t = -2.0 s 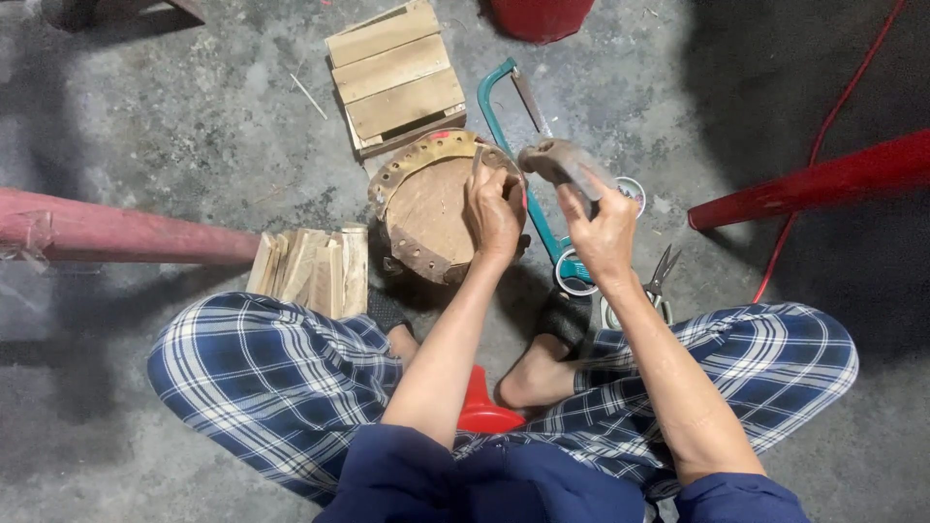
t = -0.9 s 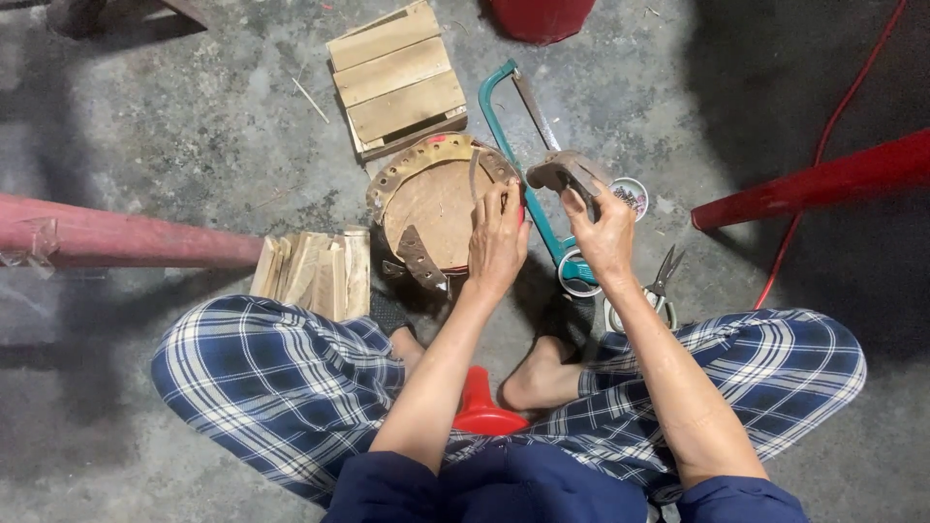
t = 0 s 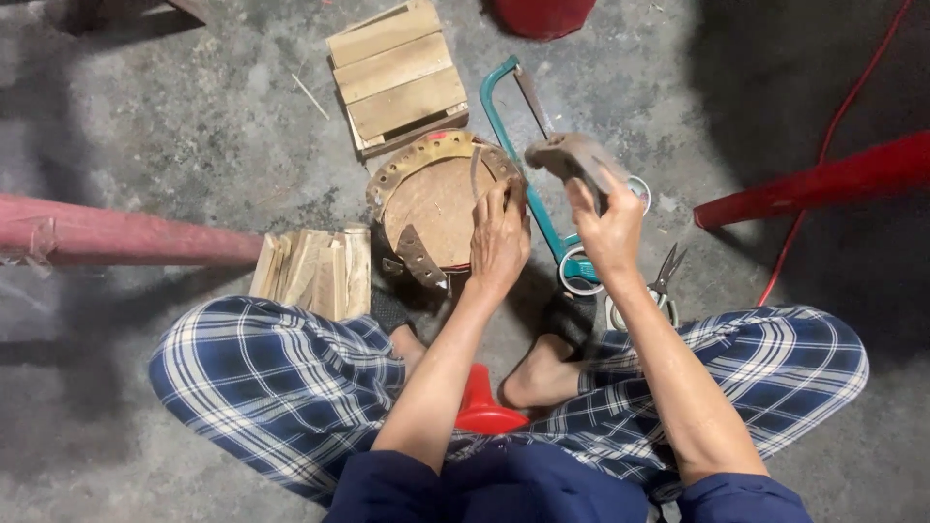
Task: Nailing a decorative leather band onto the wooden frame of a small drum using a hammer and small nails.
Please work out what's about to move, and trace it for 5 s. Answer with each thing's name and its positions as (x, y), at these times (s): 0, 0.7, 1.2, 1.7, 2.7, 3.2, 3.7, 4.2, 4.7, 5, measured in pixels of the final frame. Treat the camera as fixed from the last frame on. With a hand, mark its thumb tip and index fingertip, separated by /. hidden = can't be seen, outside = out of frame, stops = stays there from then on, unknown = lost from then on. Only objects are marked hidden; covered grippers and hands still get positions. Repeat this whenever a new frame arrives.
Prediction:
claw hammer with dark handle: (584, 174) (581, 175) (587, 177) (565, 186) (577, 183) (576, 186) (586, 177) (559, 188) (578, 179) (563, 184)
left hand: (526, 218)/(521, 180) (525, 218)/(520, 183) (526, 217)/(519, 180) (526, 220)/(519, 186) (526, 220)/(518, 181) (525, 226)/(521, 184) (523, 230)/(519, 192) stops
right hand: (568, 179)/(571, 168) (565, 184)/(569, 182) (570, 182)/(571, 177) (555, 190)/(561, 203) (564, 184)/(567, 192) (567, 188)/(568, 196) (567, 185)/(570, 174) (549, 192)/(561, 178) (567, 187)/(575, 170) (553, 186)/(558, 178)

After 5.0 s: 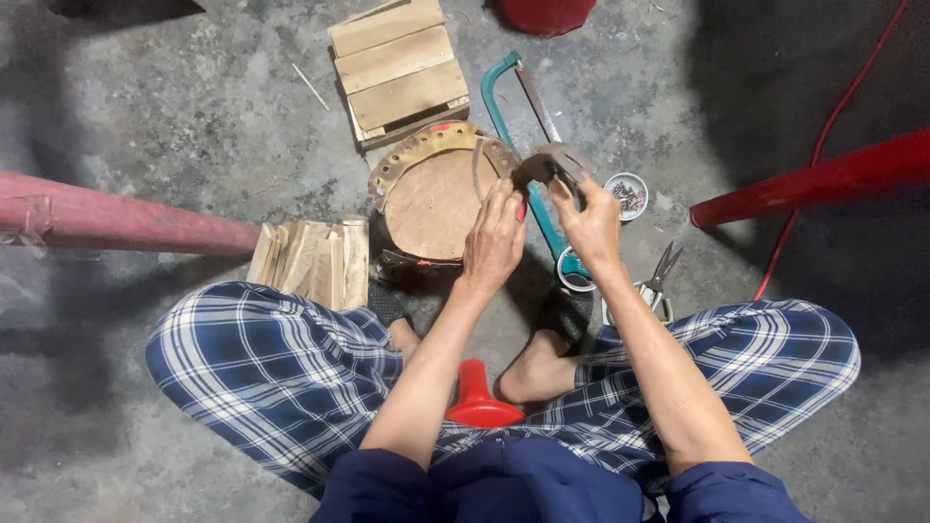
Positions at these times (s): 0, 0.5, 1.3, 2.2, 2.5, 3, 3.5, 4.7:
claw hammer with dark handle: (565, 179) (564, 181) (569, 251) (534, 244) stops
brown perforated leather strip: hidden hidden hidden hidden (411, 262) (409, 255) (417, 255) (449, 257)
left hand: (522, 225)/(522, 194) (524, 224)/(523, 199) (331, 204)/(319, 194) (408, 255)/(398, 242) (401, 249)/(394, 239) (387, 257)/(376, 242) (414, 278)/(405, 251) (446, 230)/(434, 217)
right hand: (554, 182)/(559, 175) (556, 183)/(568, 177) (581, 179)/(581, 185) (566, 198)/(581, 204) (575, 185)/(585, 186) (585, 171)/(591, 162) (587, 181)/(585, 171) (482, 227)/(484, 214)

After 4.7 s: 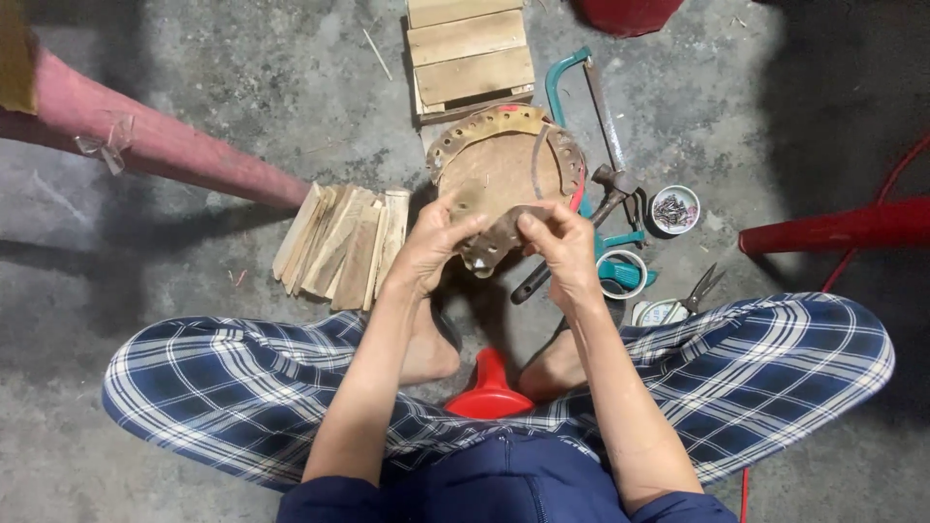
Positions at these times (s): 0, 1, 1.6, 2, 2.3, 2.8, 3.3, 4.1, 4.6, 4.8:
brown perforated leather strip: (487, 244) (500, 216) (491, 188) (478, 177) (498, 203) (515, 227) (538, 228) (550, 219) (558, 210) (555, 212)
left hand: (485, 217)/(475, 202) (434, 187)/(435, 196) (418, 185)/(424, 188) (413, 180)/(403, 181) (435, 185)/(424, 188) (464, 182)/(462, 172) (482, 217)/(487, 244) (509, 269)/(517, 255) (509, 248)/(508, 218) (506, 241)/(514, 222)
right hand: (523, 219)/(527, 206) (575, 191)/(577, 203) (563, 202)/(567, 196) (564, 205)/(567, 200) (588, 195)/(588, 192) (585, 192)/(583, 185) (600, 187)/(597, 184) (609, 184)/(606, 184) (623, 178)/(627, 185) (613, 178)/(619, 186)

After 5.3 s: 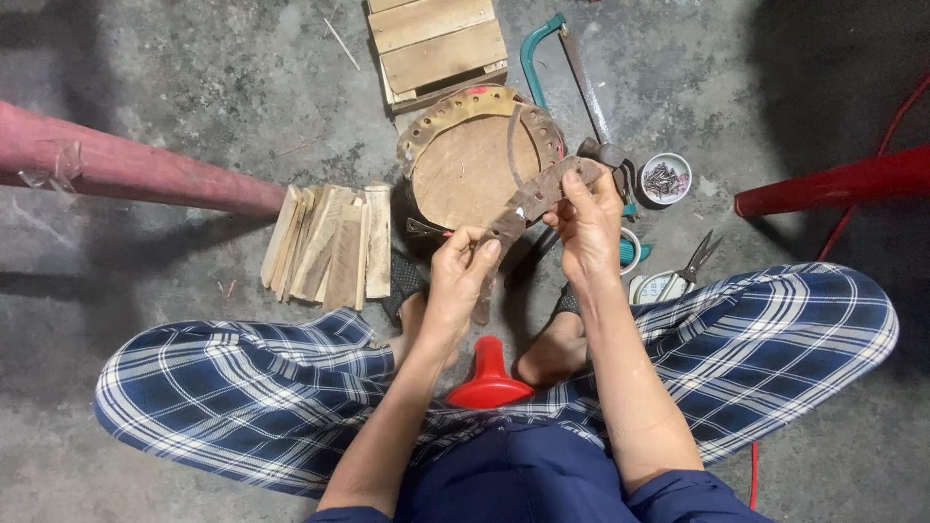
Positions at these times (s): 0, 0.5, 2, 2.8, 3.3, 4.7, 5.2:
brown perforated leather strip: (517, 216) (514, 219) (482, 237) (471, 232) (476, 217) (477, 225) (477, 228)
left hand: (499, 246)/(498, 241) (507, 232)/(495, 239) (494, 238)/(486, 232) (469, 228)/(464, 229) (457, 216)/(458, 223) (416, 173)/(393, 163) (406, 179)/(386, 168)
right hand: (571, 170)/(579, 170) (563, 172)/(571, 173) (481, 240)/(496, 231) (486, 252)/(490, 250) (539, 205)/(550, 178) (530, 212)/(547, 181) (528, 210)/(550, 179)

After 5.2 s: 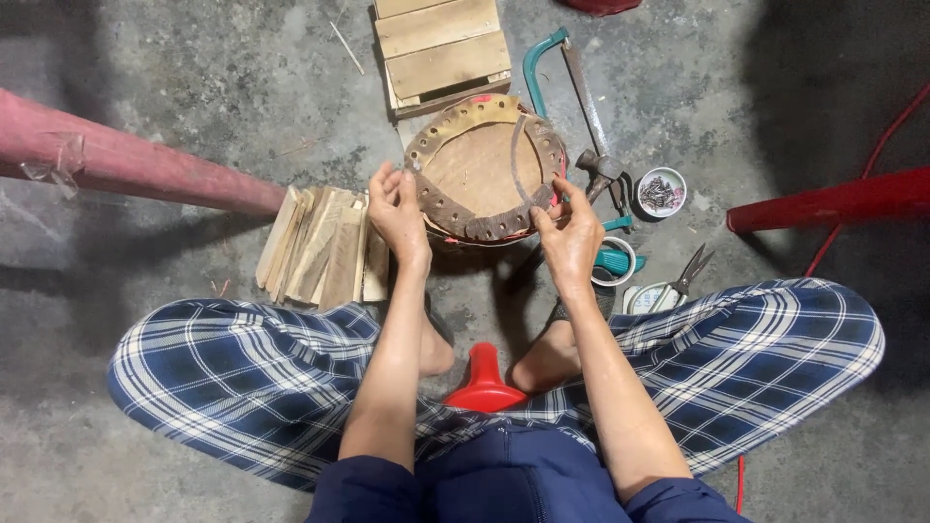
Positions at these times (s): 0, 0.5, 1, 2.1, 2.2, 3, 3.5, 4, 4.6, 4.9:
left hand: (411, 176)/(391, 165) (421, 173)/(407, 161) (436, 178)/(411, 149) (459, 154)/(428, 109) (478, 140)/(461, 82) (476, 110)/(461, 68) (416, 160)/(417, 139) (414, 164)/(410, 145) (345, 220)/(348, 228) (377, 227)/(368, 231)
right hand: (531, 211)/(553, 181) (528, 213)/(556, 181) (528, 213)/(555, 181) (531, 208)/(555, 176) (536, 210)/(558, 175) (553, 204)/(570, 175) (557, 190)/(577, 170) (559, 188)/(575, 171) (598, 196)/(605, 190) (596, 189)/(594, 180)

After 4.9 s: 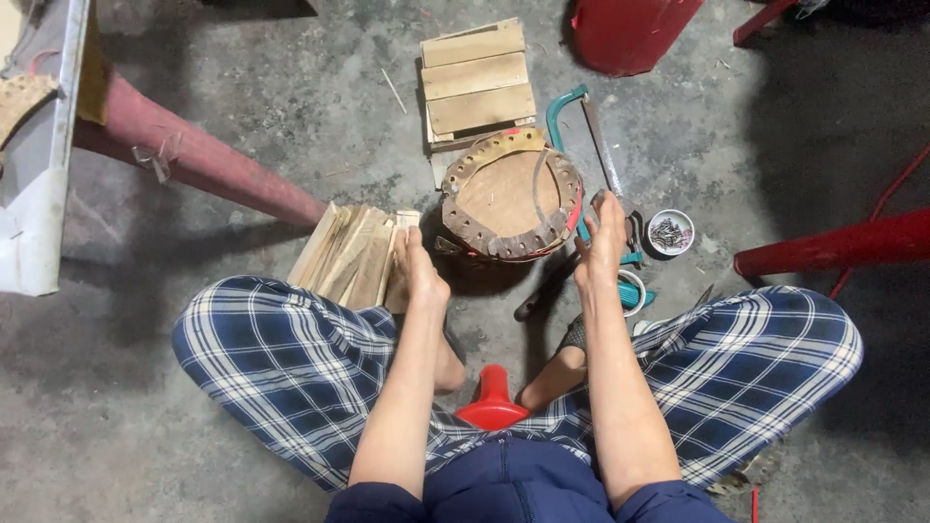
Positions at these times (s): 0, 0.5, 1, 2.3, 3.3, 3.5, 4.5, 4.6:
left hand: (410, 222)/(400, 229) (428, 225)/(430, 219) (424, 201)/(431, 192) (463, 202)/(444, 178) (436, 192)/(421, 182) (419, 194)/(409, 197) (459, 194)/(446, 188) (460, 194)/(442, 191)
right hand: (613, 198)/(611, 192) (599, 181)/(591, 172) (594, 180)/(585, 171) (550, 138)/(547, 122) (627, 171)/(628, 167) (610, 176)/(614, 174) (558, 187)/(584, 181) (558, 186)/(583, 182)

